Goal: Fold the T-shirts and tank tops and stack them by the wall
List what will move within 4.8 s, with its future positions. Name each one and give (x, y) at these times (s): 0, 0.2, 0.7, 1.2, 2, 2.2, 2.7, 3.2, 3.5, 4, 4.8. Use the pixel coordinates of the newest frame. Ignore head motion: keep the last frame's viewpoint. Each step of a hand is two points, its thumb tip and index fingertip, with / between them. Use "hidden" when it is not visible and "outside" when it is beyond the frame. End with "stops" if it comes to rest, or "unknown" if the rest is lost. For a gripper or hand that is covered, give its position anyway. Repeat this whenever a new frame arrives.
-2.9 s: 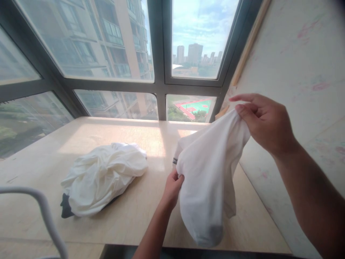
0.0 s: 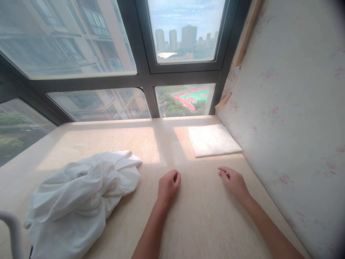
white T-shirt with small chest logo: (214, 140) (214, 140) (212, 144) (209, 159) (206, 186) (213, 202) (201, 230) hidden (187, 227) (81, 170) (89, 191)
left hand: (180, 174)/(178, 181) (179, 174)/(177, 180) (178, 173)/(177, 180) (177, 173)/(177, 179) (181, 176)/(178, 181) (187, 181)/(183, 184) (196, 186)/(198, 181) (152, 220)/(146, 192) (199, 235)/(188, 197) (58, 175)/(38, 166) (88, 178)/(69, 180)
right hand: (223, 169)/(218, 168) (214, 147)/(213, 144) (213, 148)/(215, 149) (220, 157)/(218, 156) (256, 108)/(245, 107) unknown

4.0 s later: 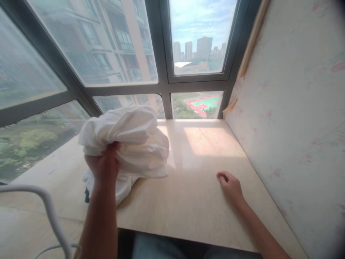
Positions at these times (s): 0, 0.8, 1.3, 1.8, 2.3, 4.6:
white T-shirt with small chest logo: (128, 140) (122, 164) (118, 167) (118, 167) (118, 167) (196, 179)
left hand: (119, 140)/(108, 135) (122, 154)/(110, 154) (195, 177)/(195, 189) (193, 179)/(191, 189) (194, 179)/(192, 188) (185, 181)/(187, 173)
right hand: (222, 178)/(218, 178) (222, 177)/(217, 177) (211, 176)/(211, 188) (196, 180)/(197, 189) (195, 179)/(196, 189) (199, 218)/(199, 211)

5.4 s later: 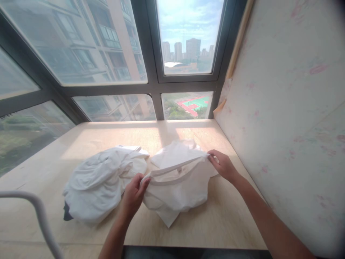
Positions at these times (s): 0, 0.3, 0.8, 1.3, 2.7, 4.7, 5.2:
white T-shirt with small chest logo: (178, 180) (186, 178) (211, 126) (215, 140) (182, 177) hidden (185, 180)
left hand: (148, 179)/(146, 186) (154, 180)/(154, 181) outside/(21, 63) unknown
right hand: (209, 156)/(207, 157) (236, 143)/(234, 144) unknown

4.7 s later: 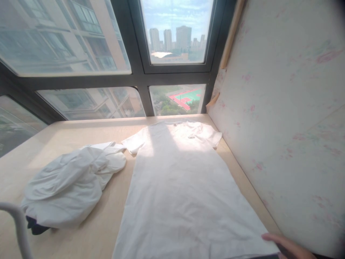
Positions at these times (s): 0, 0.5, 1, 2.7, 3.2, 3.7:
white T-shirt with small chest logo: hidden (178, 179) (178, 179) (176, 171) (172, 175) (172, 171)

